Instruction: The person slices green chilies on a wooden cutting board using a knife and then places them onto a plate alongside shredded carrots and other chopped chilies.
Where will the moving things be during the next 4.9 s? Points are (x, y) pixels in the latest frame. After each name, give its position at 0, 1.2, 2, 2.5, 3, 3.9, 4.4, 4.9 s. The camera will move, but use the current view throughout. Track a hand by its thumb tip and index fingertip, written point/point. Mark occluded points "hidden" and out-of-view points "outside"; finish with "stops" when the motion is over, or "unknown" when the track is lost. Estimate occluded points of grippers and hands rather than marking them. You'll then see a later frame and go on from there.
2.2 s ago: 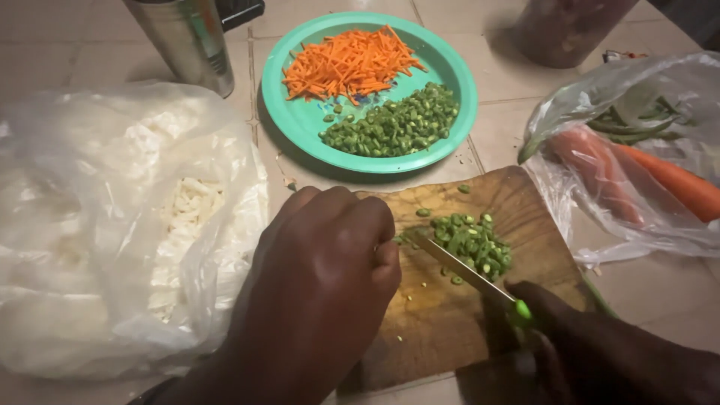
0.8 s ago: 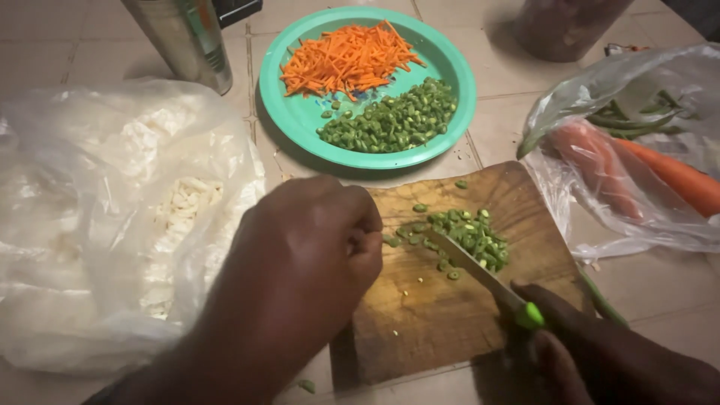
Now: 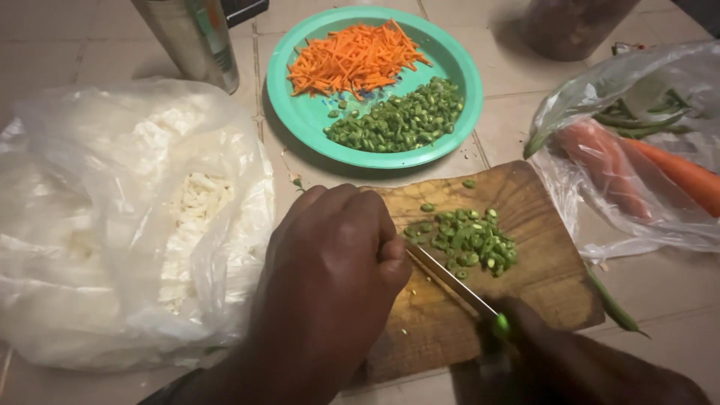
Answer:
green-handled knife: (494, 315) (621, 235) (617, 237) (613, 232) stops
pile of sliced green chilies: (470, 239) (470, 239) (470, 239) (470, 239) (454, 239) hidden hidden hidden
left hand: (393, 249)/(373, 248) (417, 249)/(406, 244) (424, 252)/(424, 204) (426, 262)/(439, 208) (391, 234)/(419, 164) (315, 172)/(342, 103) (311, 174)/(333, 99) (313, 176)/(328, 93)
right hand: (508, 341)/(498, 288) (602, 261)/(608, 229) (622, 265)/(626, 240) (625, 255)/(630, 204) (466, 294)/(460, 204) (429, 262)/(426, 239) (426, 237)/(460, 243) (442, 194)/(459, 214)

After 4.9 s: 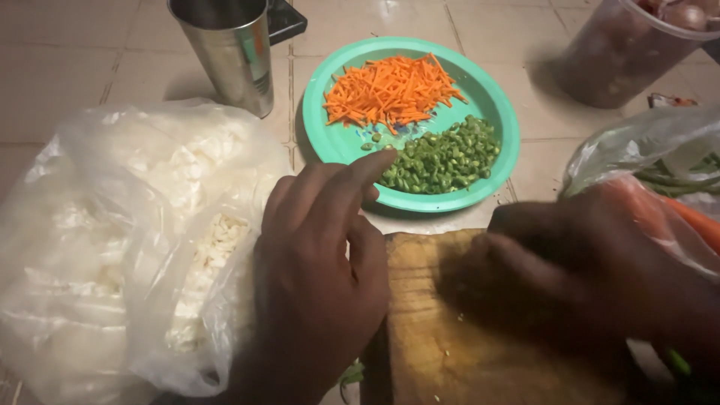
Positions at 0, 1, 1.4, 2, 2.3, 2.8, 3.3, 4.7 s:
pile of sliced green chilies: hidden (402, 169) (396, 167) (416, 156) stops
left hand: (358, 229)/(384, 154) (350, 224)/(373, 147) (344, 220)/(367, 141) (334, 221)/(357, 131) (330, 214)/(357, 121) (334, 220)/(358, 124) (334, 218)/(365, 130) (348, 224)/(377, 139)
right hand: (477, 247)/(491, 265) (370, 138)/(359, 130) (399, 134)/(370, 133) (391, 140)/(364, 142) (378, 133)/(343, 128) (372, 148)/(357, 145) (421, 116)/(401, 103) (426, 158)/(389, 133)

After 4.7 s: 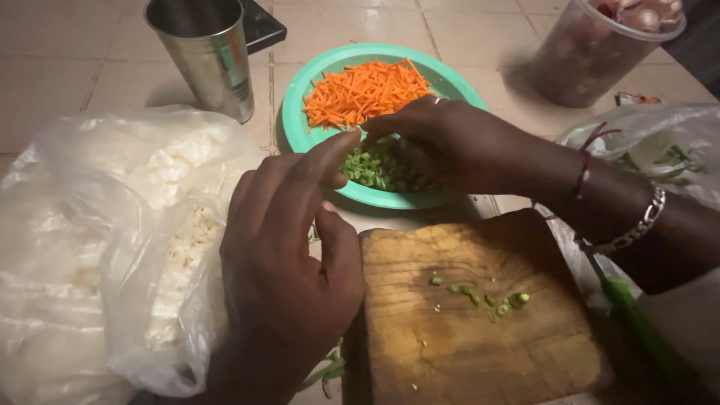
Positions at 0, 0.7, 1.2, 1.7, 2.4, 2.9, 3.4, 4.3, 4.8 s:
left hand: (324, 217)/(346, 133) (333, 218)/(362, 146) (336, 222)/(374, 157) (334, 217)/(371, 153) (334, 229)/(363, 162) (346, 230)/(378, 163) (390, 276)/(416, 223) (387, 261)/(416, 206) (387, 264)/(418, 209)
right hand: (404, 153)/(368, 129) (523, 197)/(503, 193) (472, 309)/(450, 278) (474, 374)/(448, 327) (474, 356)/(454, 331) (519, 290)/(517, 280) (446, 119)/(440, 118) (497, 167)/(490, 156) (490, 368)/(449, 316)

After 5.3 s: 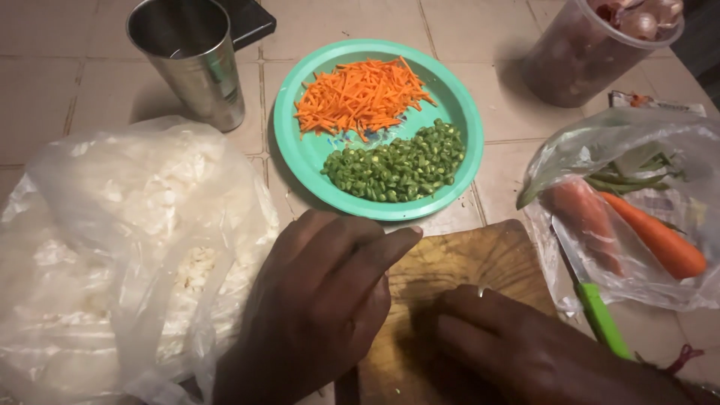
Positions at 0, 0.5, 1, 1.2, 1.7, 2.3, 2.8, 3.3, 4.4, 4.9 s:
green-handled knife: (585, 283) (585, 283) (585, 283) (585, 283) (585, 283) (596, 286) (637, 304) (685, 322) (580, 324) (543, 331)
long green chili: (584, 353) (584, 353) (584, 353) (584, 353) (584, 353) (584, 353) (584, 353) (616, 309) (485, 321) (433, 309)
left hand: (379, 279)/(406, 234) (378, 276)/(405, 230) (376, 273)/(402, 226) (371, 273)/(399, 228) (364, 263)/(399, 216) (322, 225)/(356, 184) (332, 236)/(370, 197) (345, 252)/(387, 210) (426, 379)/(455, 327) (402, 349)/(426, 302)
right hand: (455, 383)/(423, 327) (466, 166)/(464, 160) (452, 133)/(441, 128) (455, 130)/(443, 123) (552, 170)/(538, 125) (651, 301)/(614, 305) (615, 344)/(616, 328) (617, 353)/(636, 330) (572, 335)/(560, 292) (565, 377)/(552, 334)

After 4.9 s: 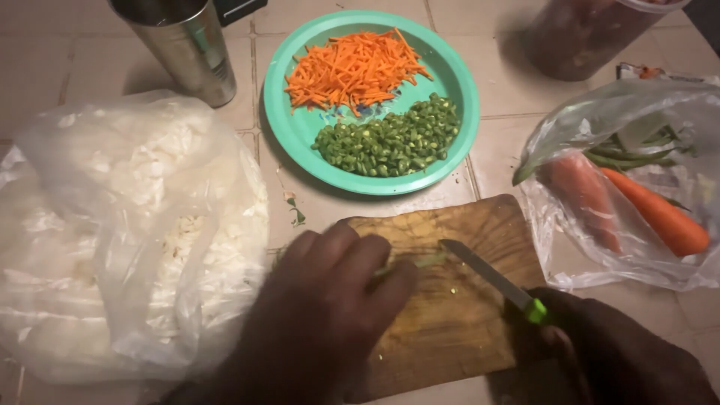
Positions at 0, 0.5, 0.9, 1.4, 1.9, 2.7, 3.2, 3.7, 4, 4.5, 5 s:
green-handled knife: (528, 304) (506, 300) (511, 304) (510, 303) (536, 316) (598, 305) (582, 287) (561, 275) (589, 272) (508, 313) (476, 299)
long green chili: (394, 267) (378, 261) (377, 260) (377, 260) (378, 255) (379, 258) (377, 258) (377, 261) (366, 261) (356, 259) (354, 263)
left hand: (378, 317)/(403, 270) (372, 305)/(401, 271) (373, 303)/(404, 270) (379, 310)/(405, 268) (380, 324)/(405, 265) (376, 296)/(403, 268) (380, 292)/(405, 265) (377, 298)/(402, 267) (377, 294)/(399, 268) (369, 294)/(386, 269) (369, 300)/(388, 276)
right hand: (548, 351)/(539, 309) (550, 350)/(529, 295) (549, 354)/(529, 296) (554, 349)/(531, 292) (586, 367)/(559, 313) (602, 336)/(600, 279) (600, 325)/(604, 269) (587, 334)/(586, 267) (592, 332)/(574, 274) (530, 354)/(523, 298) (518, 348)/(500, 293)

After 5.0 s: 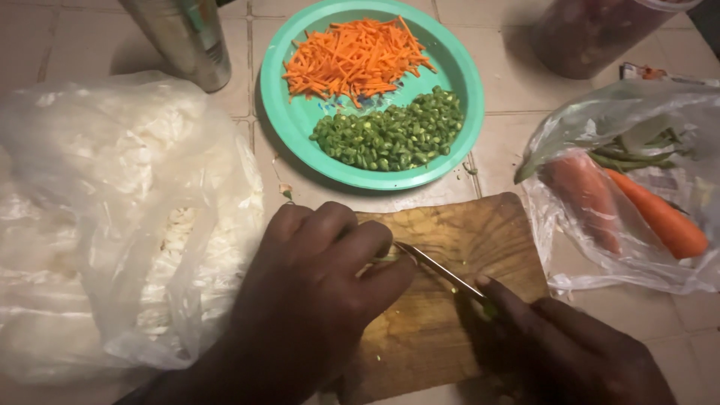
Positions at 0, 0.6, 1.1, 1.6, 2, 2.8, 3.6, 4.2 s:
green-handled knife: (483, 298) (533, 329) (514, 320) (483, 302) (542, 338) (484, 306) (501, 317) (528, 336)
left hand: (377, 297)/(398, 272) (381, 305)/(408, 275) (377, 303)/(398, 281) (376, 300)/(401, 275) (376, 300)/(401, 273) (376, 295)/(388, 280) (377, 299)/(388, 283) (375, 292)/(384, 285)
right hand: (521, 349)/(506, 293) (555, 372)/(541, 311) (532, 360)/(524, 301) (520, 361)/(502, 295) (556, 366)/(543, 308) (523, 351)/(498, 299) (532, 370)/(516, 308) (544, 370)/(533, 312)

